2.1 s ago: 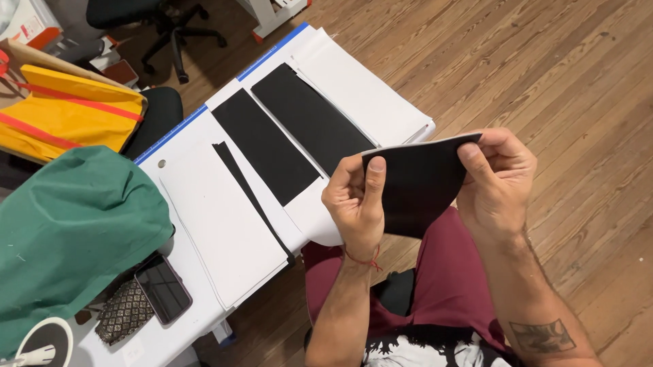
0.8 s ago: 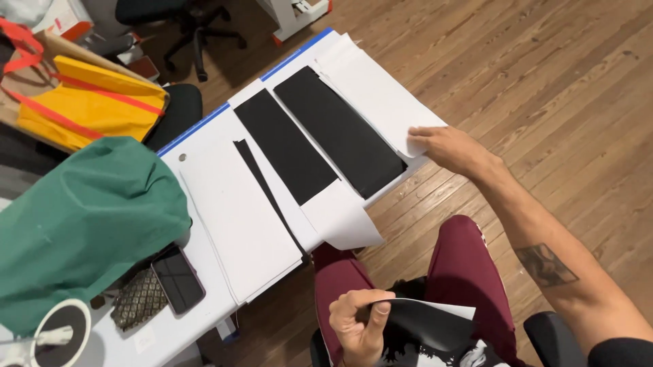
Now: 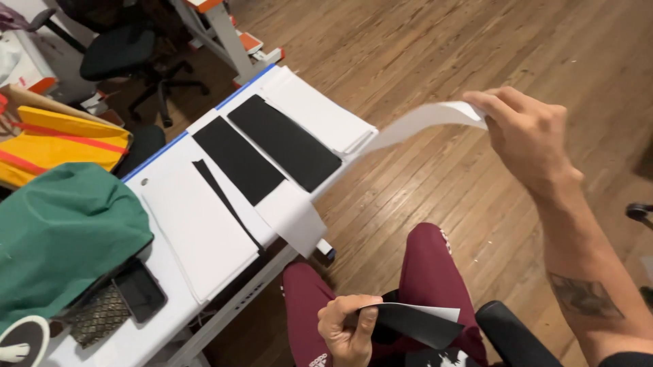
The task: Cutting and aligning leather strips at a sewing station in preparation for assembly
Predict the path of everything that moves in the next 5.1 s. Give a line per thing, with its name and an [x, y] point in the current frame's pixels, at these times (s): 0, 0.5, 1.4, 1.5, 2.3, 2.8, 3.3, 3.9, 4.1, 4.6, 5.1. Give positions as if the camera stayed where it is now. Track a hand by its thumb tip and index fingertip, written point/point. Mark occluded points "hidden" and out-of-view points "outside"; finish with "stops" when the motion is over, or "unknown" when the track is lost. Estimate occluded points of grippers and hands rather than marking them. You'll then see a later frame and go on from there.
black leather strip with white backing: [416, 324] outside outside outside hidden hidden outside outside outside outside outside
white lining strip: [423, 117] outside outside outside outside stops
left hand: [372, 306]/[377, 302] outside outside outside unknown
right hand: [476, 100]/[465, 96] outside outside outside outside unknown

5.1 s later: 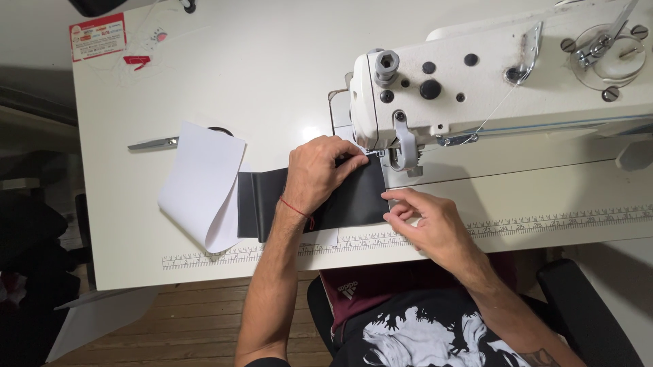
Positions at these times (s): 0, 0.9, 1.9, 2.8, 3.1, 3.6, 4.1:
black leather strip with white backing: [329, 207] [279, 191] [277, 185] stops
left hand: [364, 158]/[359, 156] [364, 153]/[353, 150] [360, 145]/[353, 142] [378, 191]/[369, 161] [377, 193]/[366, 163] [375, 194]/[364, 166] [375, 189]/[366, 160]
right hand: [392, 214]/[385, 195] [388, 205]/[380, 190] [385, 200]/[378, 185] [426, 140]/[418, 142] [536, 152]/[539, 147] [571, 170]/[616, 150] [576, 168]/[590, 152]

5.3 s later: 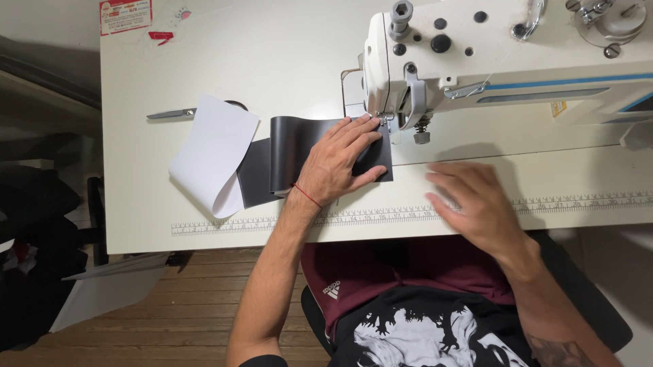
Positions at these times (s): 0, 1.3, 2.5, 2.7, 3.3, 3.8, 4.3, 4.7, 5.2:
black leather strip with white backing: [292, 152] [291, 140] [287, 114] [286, 112] [283, 107] [282, 98] [283, 99] [283, 101] [297, 83]
left hand: [387, 167]/[381, 136] [388, 161]/[378, 125] [384, 132]/[381, 97] [382, 129]/[381, 91] [379, 124]/[380, 85] [375, 116]/[377, 78] [373, 117]/[376, 80] [378, 115]/[378, 80] [389, 112]/[386, 74]
right hand: [428, 195]/[426, 178] [405, 178]/[393, 169] [411, 166]/[397, 148] [521, 160]/[525, 142] [581, 166]/[629, 136] [584, 166]/[628, 137] [591, 166]/[605, 143] [574, 171]/[593, 155] [237, 99]/[232, 101]

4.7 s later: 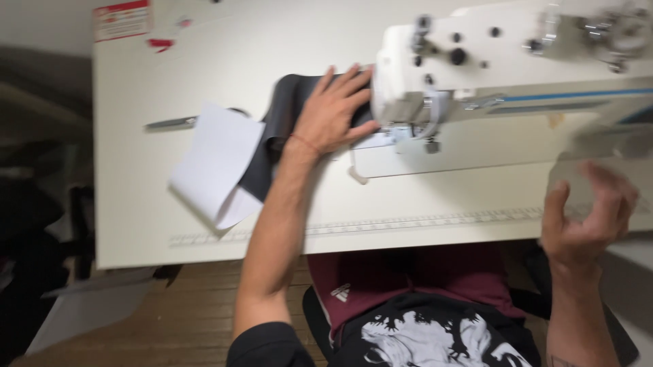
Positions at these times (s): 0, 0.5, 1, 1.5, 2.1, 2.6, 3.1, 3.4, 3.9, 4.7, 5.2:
black leather strip with white backing: [286, 112] [302, 94] [309, 96] [287, 106] [233, 166] [239, 166] [233, 166] [235, 167] [242, 167] [239, 164] [245, 160]
white lining strip: [216, 163] [206, 171] [185, 248] stops
black-handled scissors: [190, 122] [190, 122] [197, 117] [149, 126] [364, 189] [354, 164] [356, 153] [352, 172] [298, 143] [297, 115] [324, 184]
left hand: [380, 126]/[379, 93] [389, 123]/[386, 87] [387, 110]/[389, 84] [373, 114]/[382, 83] [312, 107]/[297, 55] [309, 83]/[308, 79] [299, 75]/[299, 73] [291, 73]/[294, 71] [289, 73]/[291, 78] [285, 70]/[285, 74] [166, 126]/[155, 121]
right hand: [570, 181]/[589, 167] [239, 110]/[234, 111] [245, 133]/[230, 117] [202, 135]/[157, 102] [392, 213]/[359, 227] [370, 165]/[348, 222] [365, 167]/[351, 182] [366, 195]/[346, 203] [314, 146]/[316, 215] [307, 138]/[302, 146] [349, 224]/[343, 206]

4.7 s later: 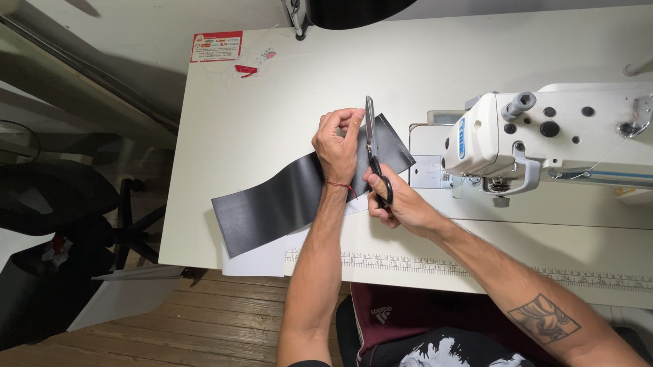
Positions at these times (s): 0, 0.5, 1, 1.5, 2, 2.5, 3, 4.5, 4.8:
black leather strip with white backing: [302, 188] [314, 187] [315, 181] [340, 275] [397, 335] outside outside [311, 315] [316, 318]
white lining strip: [257, 263] [257, 263] [257, 263] [257, 263] [257, 263] [255, 297] outside [253, 358] [260, 364]
black-handled scissors: [372, 155] [389, 221] [587, 212] [581, 231] [572, 260] stops
left hand: [361, 110]/[359, 113] [252, 149]/[246, 144] [251, 230]/[225, 231] [280, 360]/[301, 361] outside outside outside [234, 362]/[228, 355] [238, 364]/[231, 359]
right hand: [371, 173]/[362, 179] [401, 261]/[395, 243] [572, 234]/[582, 213] [549, 237]/[532, 219] [316, 293]/[264, 268] [247, 248]/[235, 253] outside/[155, 301] [333, 268]/[359, 272] [338, 280]/[361, 277]

